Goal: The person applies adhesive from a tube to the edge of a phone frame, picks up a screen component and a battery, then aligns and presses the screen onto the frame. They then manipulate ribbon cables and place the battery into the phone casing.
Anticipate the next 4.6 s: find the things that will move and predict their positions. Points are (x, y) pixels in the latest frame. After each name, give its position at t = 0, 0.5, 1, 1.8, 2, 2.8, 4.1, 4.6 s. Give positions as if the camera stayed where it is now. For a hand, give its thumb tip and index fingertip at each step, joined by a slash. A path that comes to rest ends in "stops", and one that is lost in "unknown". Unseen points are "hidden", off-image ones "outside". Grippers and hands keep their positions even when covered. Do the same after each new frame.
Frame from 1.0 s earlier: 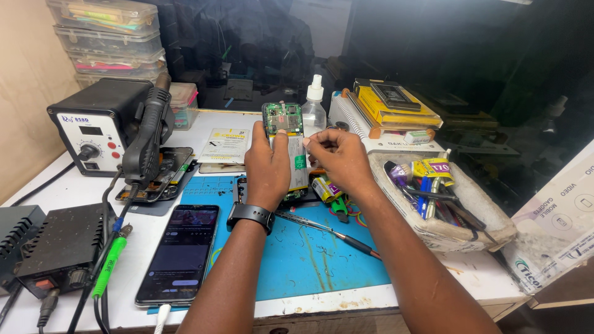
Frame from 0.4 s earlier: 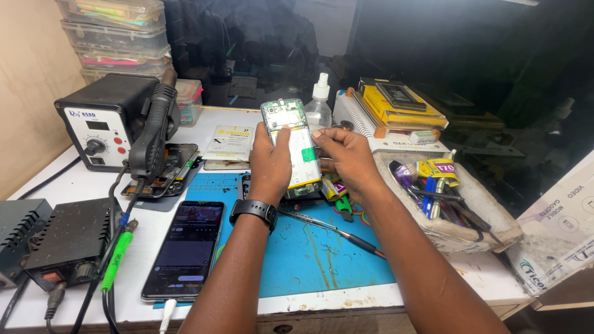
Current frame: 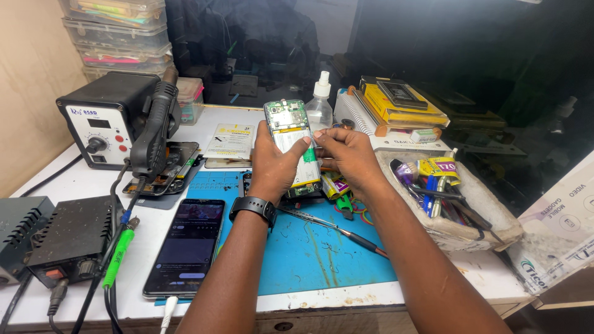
opened phone with exposed battery and circuit board: (294, 148) (288, 144) (265, 142) (265, 144) (268, 143) (269, 142) (287, 150) (288, 149)
orange utility knife: hidden hidden hidden (334, 167) (334, 167) (336, 130) (338, 127) (337, 137)
left hand: (307, 141)/(288, 125) (300, 137)/(280, 125) (281, 131)/(259, 118) (267, 128)/(253, 121) (270, 127)/(256, 120) (262, 123)/(254, 117) (288, 129)/(288, 123) (291, 130)/(290, 119)
right hand: (318, 136)/(312, 139) (318, 134)/(311, 146) (289, 153)/(289, 143) (353, 103)/(349, 109) (358, 150)/(359, 154) (355, 146)/(354, 136) (354, 126)/(351, 127) (353, 132)/(352, 133)

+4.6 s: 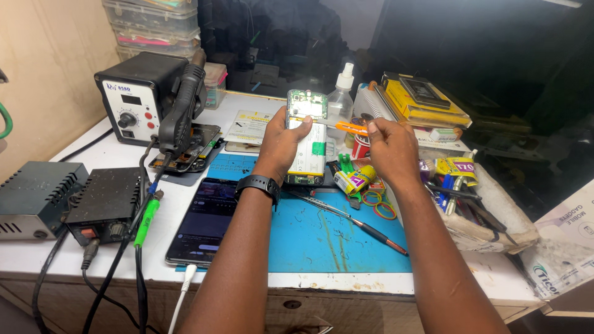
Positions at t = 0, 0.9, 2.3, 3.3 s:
opened phone with exposed battery and circuit board: (306, 137) (307, 136) (294, 128) (288, 125)
orange utility knife: (355, 129) (355, 130) (346, 139) (364, 109)
left hand: (310, 118)/(310, 108) (309, 116)/(311, 109) (293, 111)/(293, 103) (282, 106)/(284, 102)
right hand: (371, 126)/(369, 127) (371, 122)/(363, 125) (364, 131)/(359, 131) (379, 109)/(365, 119)

